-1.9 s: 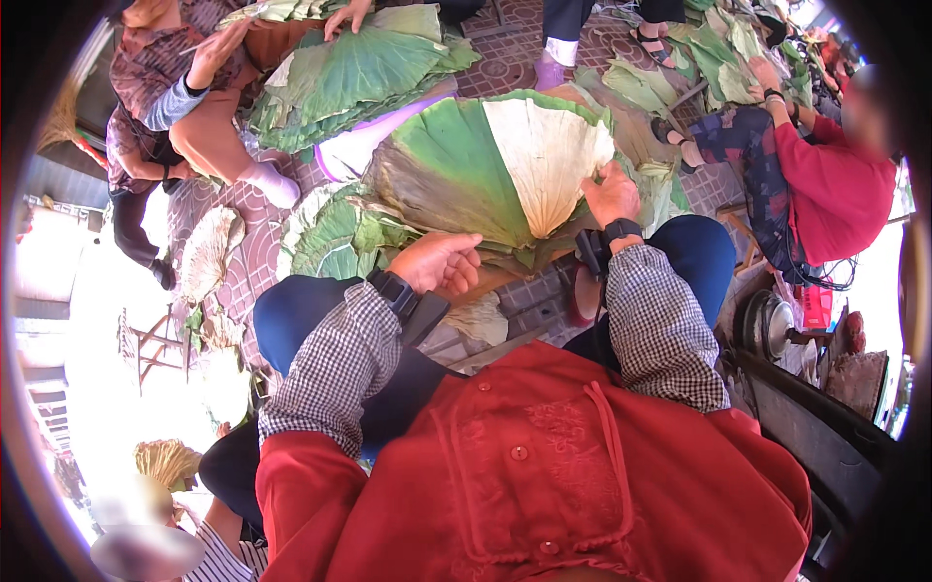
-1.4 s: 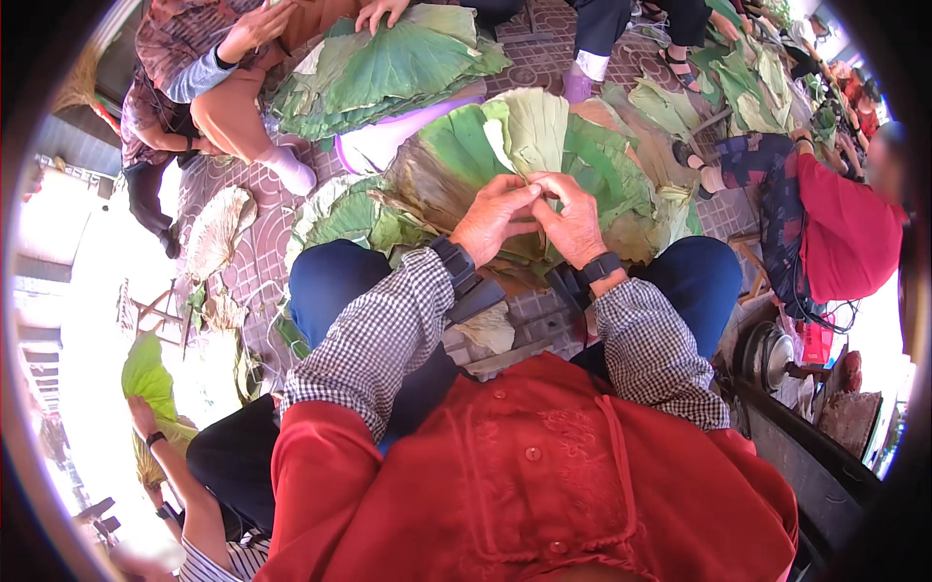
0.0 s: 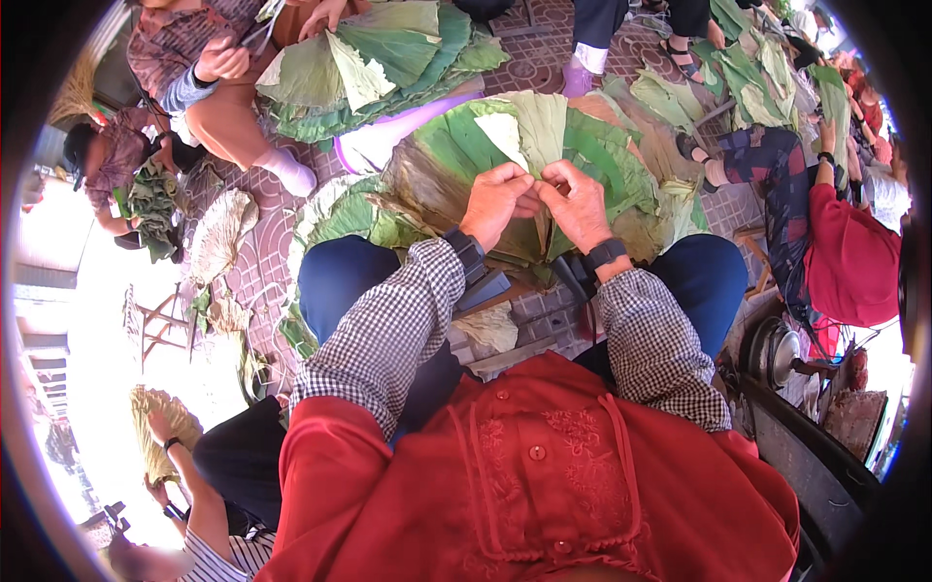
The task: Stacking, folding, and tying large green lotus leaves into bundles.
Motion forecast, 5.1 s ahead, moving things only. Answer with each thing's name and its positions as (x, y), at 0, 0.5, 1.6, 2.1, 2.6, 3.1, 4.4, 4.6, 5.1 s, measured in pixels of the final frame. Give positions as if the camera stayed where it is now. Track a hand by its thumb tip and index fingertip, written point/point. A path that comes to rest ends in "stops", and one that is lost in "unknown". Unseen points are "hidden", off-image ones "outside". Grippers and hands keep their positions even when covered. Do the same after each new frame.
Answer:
pale folded lotus leaf: (533, 137) (536, 133) (521, 180) (521, 166) (524, 171) (510, 171) stops
left hand: (530, 175)/(532, 186) (525, 174)/(524, 182) (491, 189)/(497, 199) (472, 180)/(479, 187) (456, 209)/(462, 219) (499, 227)/(462, 181) (512, 194)/(482, 150) (513, 192)/(483, 147) (485, 234)/(451, 182)
right hand: (542, 186)/(548, 178) (544, 189)/(550, 190) (613, 171)/(628, 152) (578, 179)/(586, 177) (606, 185)/(623, 174) (554, 207)/(582, 171) (564, 183)/(563, 144) (566, 181)/(565, 142) (577, 200)/(585, 161)

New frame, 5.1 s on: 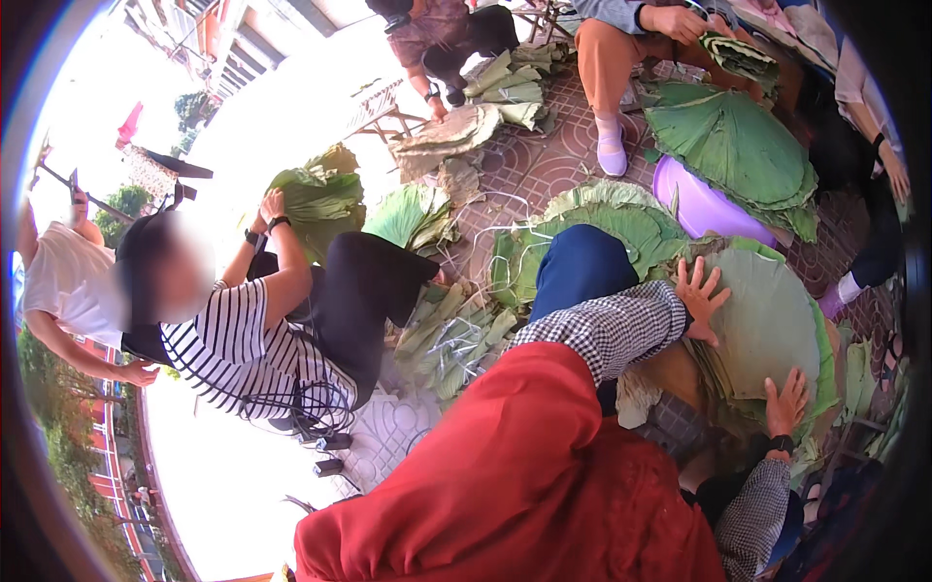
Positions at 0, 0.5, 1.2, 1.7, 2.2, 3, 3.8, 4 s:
pale folded lotus leaf: (766, 323) (766, 323) (766, 323) (771, 317) (770, 301) stops
left hand: (714, 346)/(728, 289) (707, 343)/(718, 287) (692, 402)/(745, 369) (748, 367)/(753, 349) (762, 348)/(757, 339) (748, 363)/(749, 341) (707, 372)/(754, 344) (730, 358)/(756, 340)

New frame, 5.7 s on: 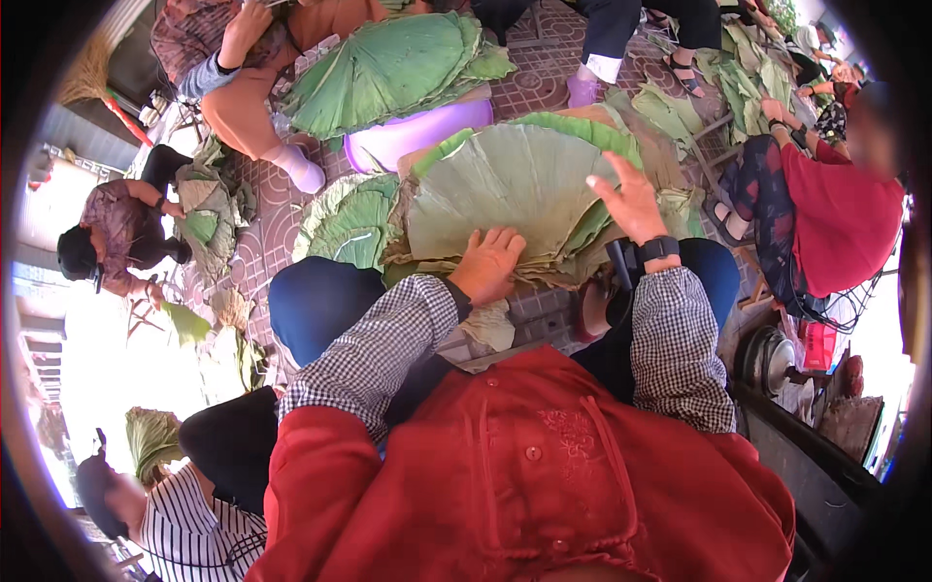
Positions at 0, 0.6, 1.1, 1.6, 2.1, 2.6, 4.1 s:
pale folded lotus leaf: (502, 186) (517, 186) (517, 186) (517, 186) (505, 167) (516, 162) (507, 178)
stack of green lotus leaves: (517, 201) (523, 199) (523, 199) (523, 199) (519, 188) (534, 179) (517, 189)
left hand: (511, 283)/(518, 247) (490, 230)/(455, 189) (530, 282)/(526, 216) (527, 270)/(536, 234) (503, 242)/(503, 216) (493, 236)/(495, 216) (499, 274)/(499, 221)
right hand: (600, 172)/(614, 149) (568, 219)/(592, 188) (581, 208)/(601, 174) (569, 225)/(588, 195) (564, 210)/(581, 176) (541, 227)/(552, 176) (566, 202)/(564, 205)

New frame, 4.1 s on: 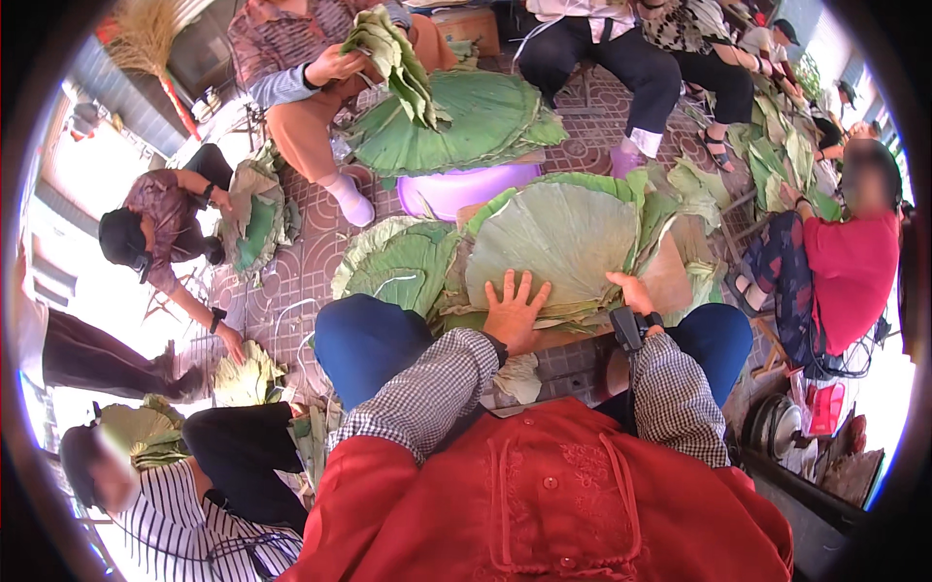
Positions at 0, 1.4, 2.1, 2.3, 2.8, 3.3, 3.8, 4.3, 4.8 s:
pale folded lotus leaf: (553, 242) (570, 235) (570, 235) (570, 235) (570, 235) (578, 235) (570, 234) (565, 236) (553, 234)
stack of green lotus leaves: (562, 253) (581, 242) (581, 242) (581, 242) (581, 242) (594, 247) (585, 254) (585, 248) (588, 242)
right hand: (606, 270)/(602, 272) (623, 269)/(616, 273) (633, 247)/(677, 224) (603, 258)/(634, 230) (603, 259)/(635, 239) (615, 271)/(628, 281) (628, 286)/(643, 304) (614, 277)/(601, 284) (589, 272)/(590, 292)

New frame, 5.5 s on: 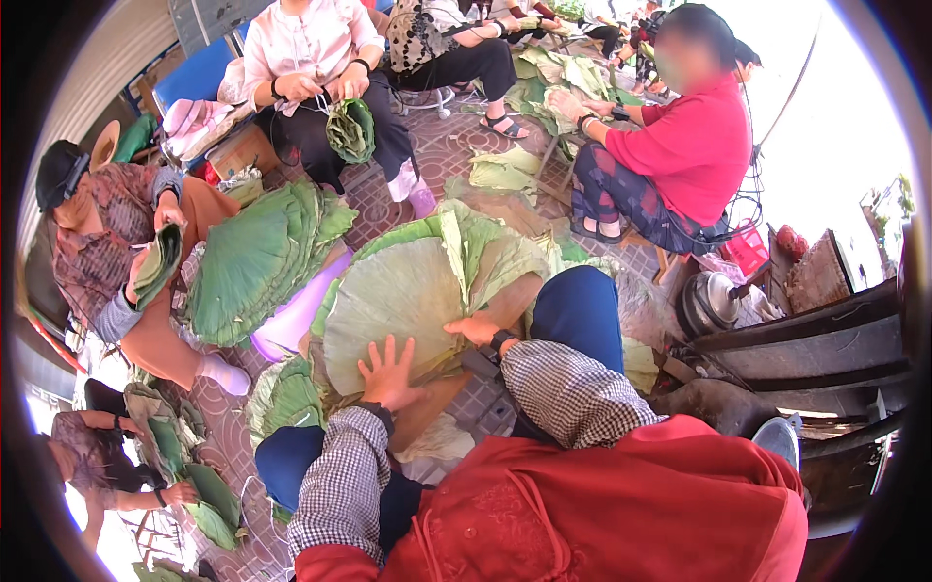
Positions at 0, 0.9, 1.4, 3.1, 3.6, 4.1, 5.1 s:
pale folded lotus leaf: (393, 306) (405, 301) (385, 304) (419, 269) (399, 274) (398, 287) (188, 500)
stack of green lotus leaves: (422, 294) (421, 302) (402, 311) (383, 299) (359, 316) (377, 321) (200, 536)
left hand: (428, 395)/(407, 340) (443, 362)/(410, 326) (418, 360)/(411, 314) (411, 311)/(413, 310) (380, 312)/(368, 321) (394, 332)/(397, 339) (205, 536)/(203, 525)
right hand: (444, 328)/(461, 335) (457, 310)/(455, 315) (445, 306)/(442, 313) (447, 326)/(436, 306) (440, 313)/(429, 296) (431, 320)/(431, 323) (418, 329)/(409, 330)

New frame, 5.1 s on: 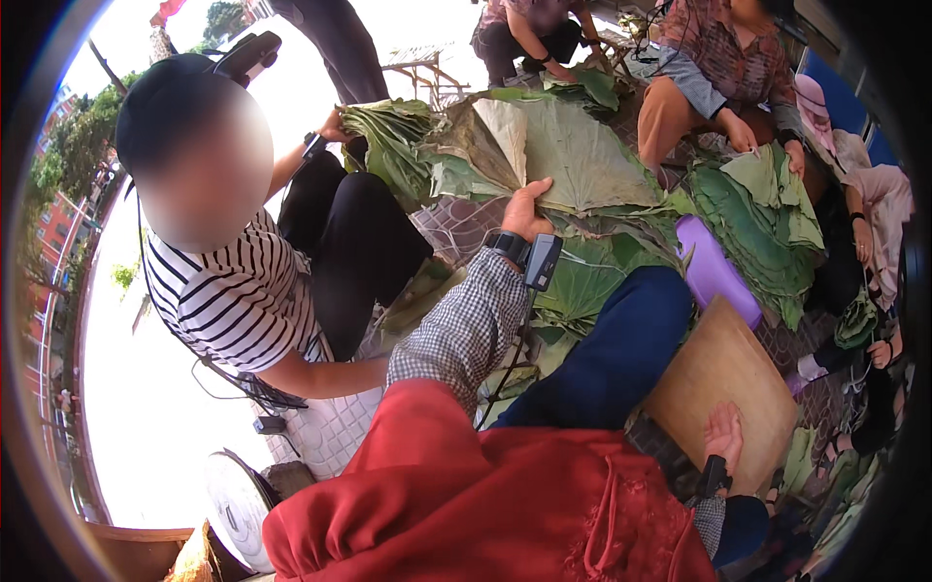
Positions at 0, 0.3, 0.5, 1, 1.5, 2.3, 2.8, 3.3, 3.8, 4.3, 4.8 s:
pale folded lotus leaf: (571, 157) (506, 189) (504, 190) (506, 188) (506, 188) (480, 159) hidden hidden hidden hidden hidden
stack of green lotus leaves: (542, 167) (516, 206) (513, 208) (516, 204) (517, 206) (520, 190) (398, 138) stops
left hand: (550, 177)/(558, 176) (516, 206)/(522, 208) (513, 208)/(517, 210) (514, 203)/(517, 205) (518, 206)/(522, 208) (488, 168)/(502, 172) (483, 132)/(498, 135) (442, 296)/(444, 297) (438, 333)/(430, 319) (484, 267)/(486, 263) (437, 306)/(425, 279)
right hand: (738, 416)/(730, 403) (733, 416)/(726, 405) (733, 417)/(726, 406) (734, 415)/(726, 404) (731, 416)/(724, 405) (731, 416)/(726, 406) (797, 419)/(795, 404) (767, 434)/(761, 427) (747, 427)/(741, 424) (738, 432)/(734, 431) (732, 431)/(727, 432)

